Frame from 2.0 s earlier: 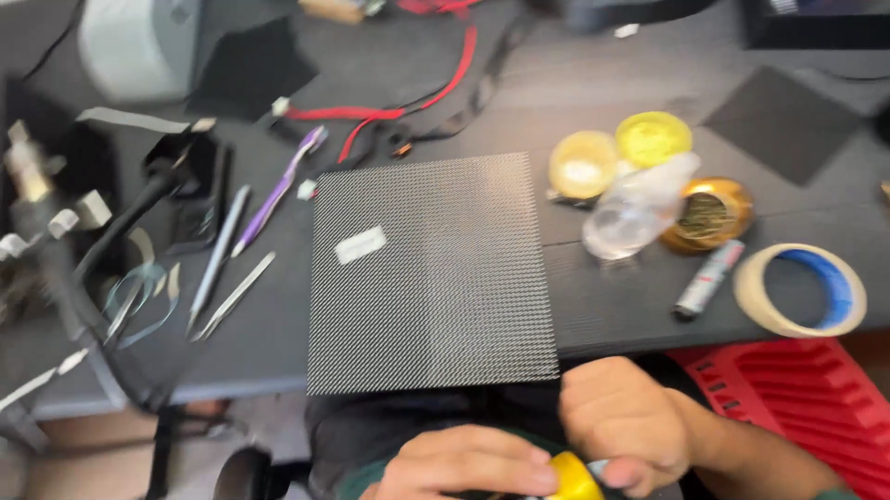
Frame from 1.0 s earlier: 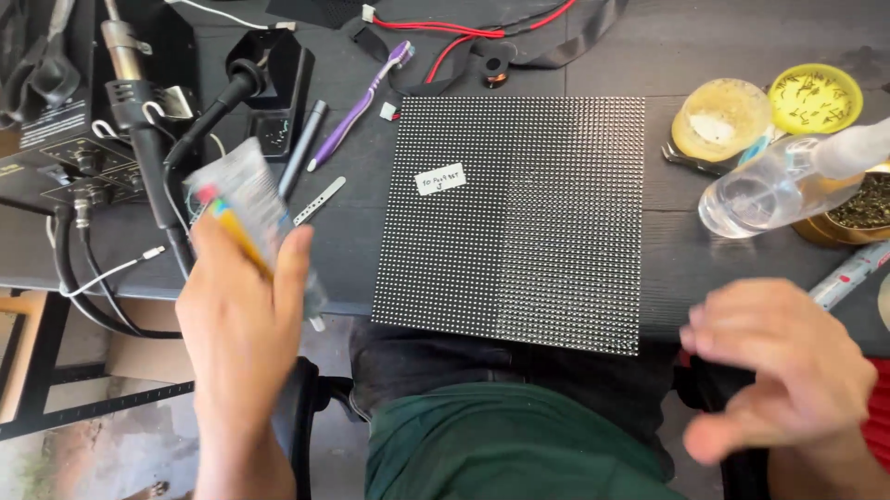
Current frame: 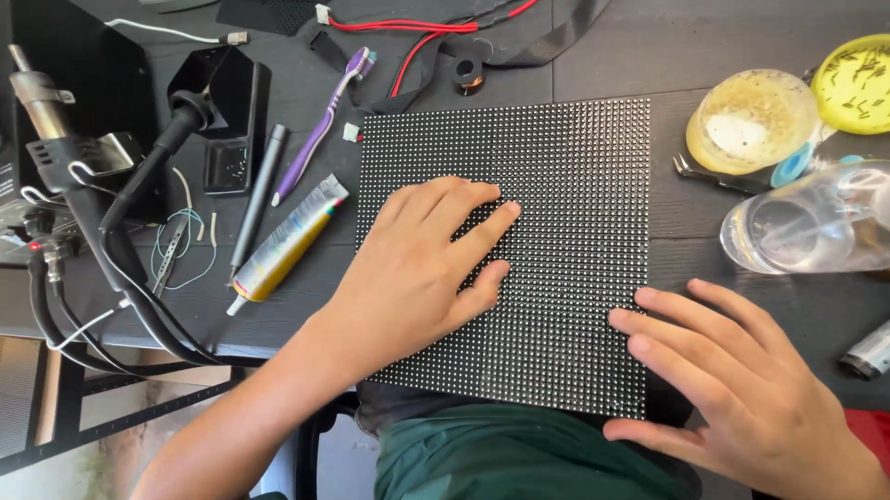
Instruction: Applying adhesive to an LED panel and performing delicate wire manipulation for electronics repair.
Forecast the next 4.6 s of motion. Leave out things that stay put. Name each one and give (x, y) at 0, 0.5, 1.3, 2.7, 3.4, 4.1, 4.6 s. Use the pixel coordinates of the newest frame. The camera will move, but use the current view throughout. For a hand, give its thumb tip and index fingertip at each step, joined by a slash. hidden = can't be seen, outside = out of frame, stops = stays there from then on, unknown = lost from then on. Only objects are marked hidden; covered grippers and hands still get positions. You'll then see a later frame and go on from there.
left hand: (503, 266)/(511, 209) (468, 243)/(481, 220) (532, 411)/(528, 394) (644, 412)/(621, 384) (633, 407)/(613, 384) (668, 455)/(641, 433) (684, 475)/(665, 451)
right hand: (601, 433)/(630, 340) (597, 429)/(628, 336) (611, 447)/(668, 340) outside/(667, 397) outside/(652, 405) outside/(691, 472) outside/(707, 473)

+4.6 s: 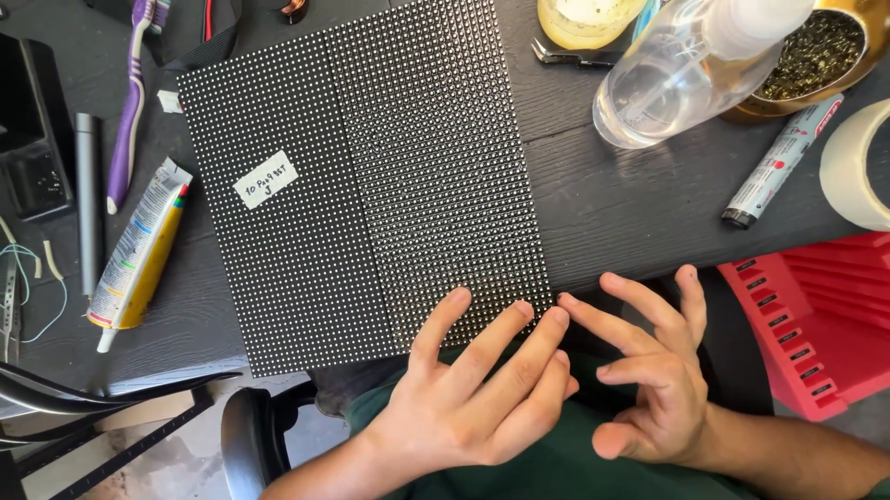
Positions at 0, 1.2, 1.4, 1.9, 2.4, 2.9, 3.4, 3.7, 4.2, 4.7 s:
left hand: (576, 385)/(556, 367) (602, 419)/(574, 382) (615, 421)/(595, 379) (577, 483)/(526, 448) (556, 471)/(500, 436) (550, 471)/(494, 437) (546, 476)/(495, 438) (556, 481)/(505, 439) (532, 452)/(510, 433) (526, 488)/(434, 468)
right hand: (606, 455)/(609, 371) (637, 448)/(623, 373) (644, 447)/(624, 371) (693, 484)/(659, 422) (646, 499)/(650, 418) (633, 495)/(635, 411) (641, 492)/(638, 408) (643, 489)/(636, 411) (658, 464)/(638, 386) (680, 483)/(631, 377)

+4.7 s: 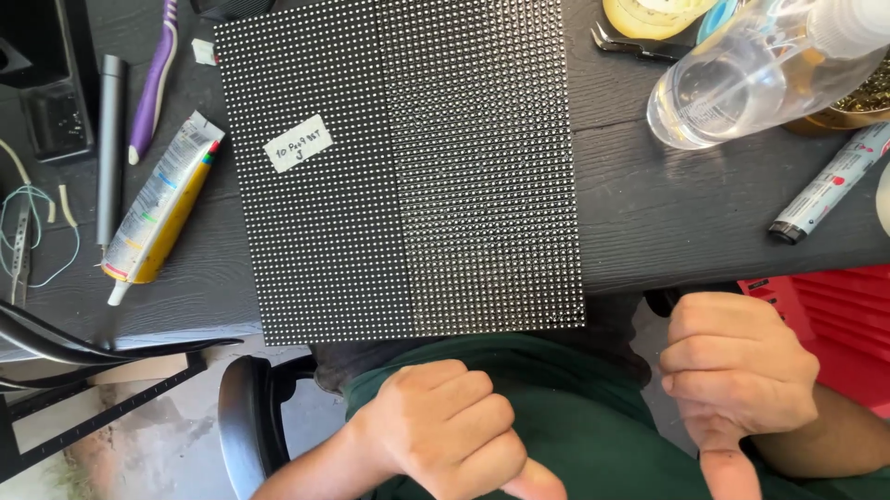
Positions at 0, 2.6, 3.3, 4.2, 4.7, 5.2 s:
thin light blue wire: (39, 233) outside outside (236, 227) (310, 230) (310, 230)
left hand: (566, 489)/(468, 459) (30, 284)/outside (52, 330)/(76, 270) (490, 345)/(495, 333) (523, 322)/(527, 322) (518, 318)/(526, 320)

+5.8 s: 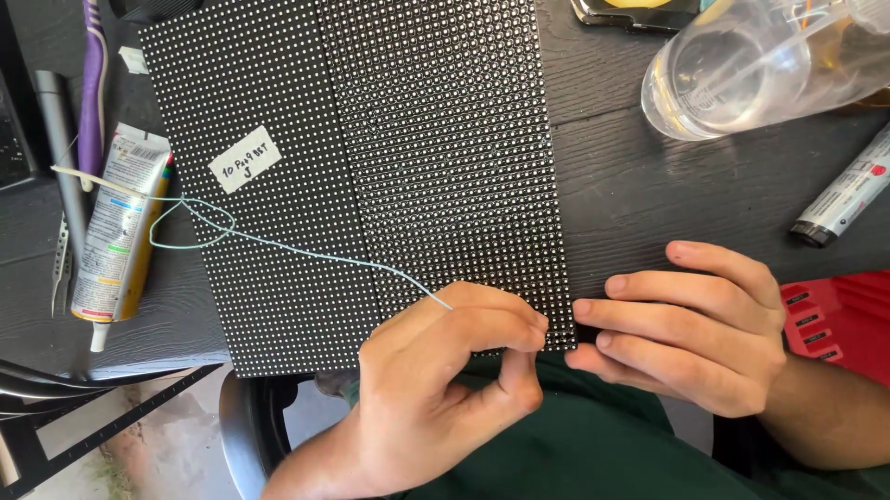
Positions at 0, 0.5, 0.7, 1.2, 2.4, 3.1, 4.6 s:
thin light blue wire: (275, 244) (273, 247) (270, 245) (272, 256) (280, 270) stops
left hand: (528, 330)/(534, 345) (530, 333)/(532, 346) (531, 339)/(529, 342) (550, 357)/(521, 367) (563, 362)/(545, 367) stops

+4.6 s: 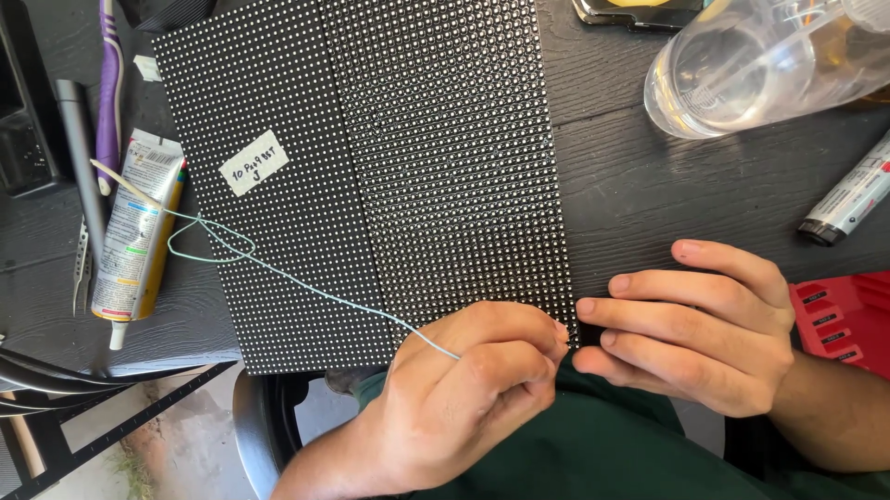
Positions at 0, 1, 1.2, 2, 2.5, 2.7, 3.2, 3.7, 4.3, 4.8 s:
thin light blue wire: (280, 275) (279, 279) (277, 280) (278, 280) (276, 281) (275, 281) (274, 282) (267, 285) (260, 322) (223, 404)
left hand: (555, 363)/(539, 369) (557, 367)/(542, 369) (556, 370)/(545, 373) (559, 365)/(542, 371) (557, 364)/(544, 370) (558, 367)/(543, 372) (559, 369)/(548, 375) (560, 374)/(544, 382) (559, 481)/(549, 461) outside
right hand: (582, 359)/(609, 333) (582, 359)/(609, 333) (584, 360)/(610, 334) (585, 361)/(612, 335) (585, 363)/(612, 337) (586, 362)/(612, 336) (588, 363)/(610, 336) (586, 368)/(613, 338) (593, 421)/(618, 352) (580, 445)/(575, 431)

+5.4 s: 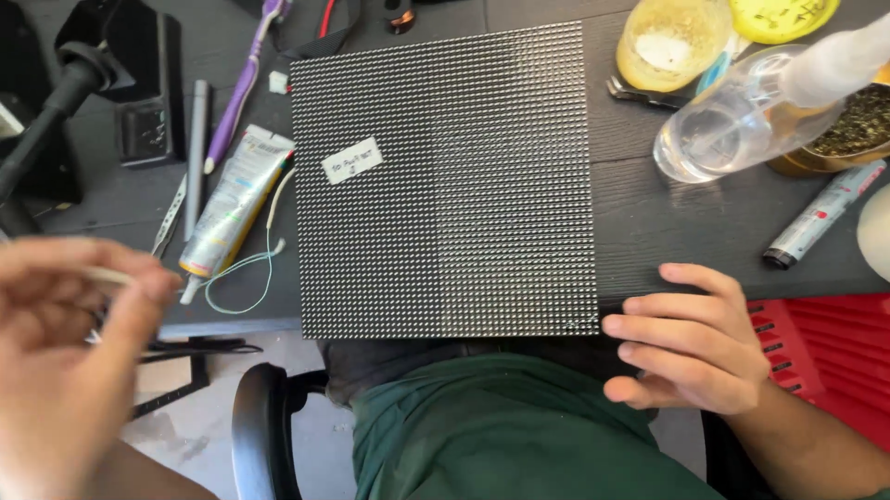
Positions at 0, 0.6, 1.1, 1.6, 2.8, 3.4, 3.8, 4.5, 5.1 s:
thin light blue wire: (248, 275) (113, 360) outside outside outside hidden hidden hidden hidden
left hand: (165, 283)/(90, 252) outside outside outside unknown
right hand: (610, 391)/(626, 350) (546, 479)/(546, 443) (489, 476)/(490, 442) (500, 429)/(493, 410) (505, 431)/(498, 400) (620, 336)/(589, 333) outside unknown

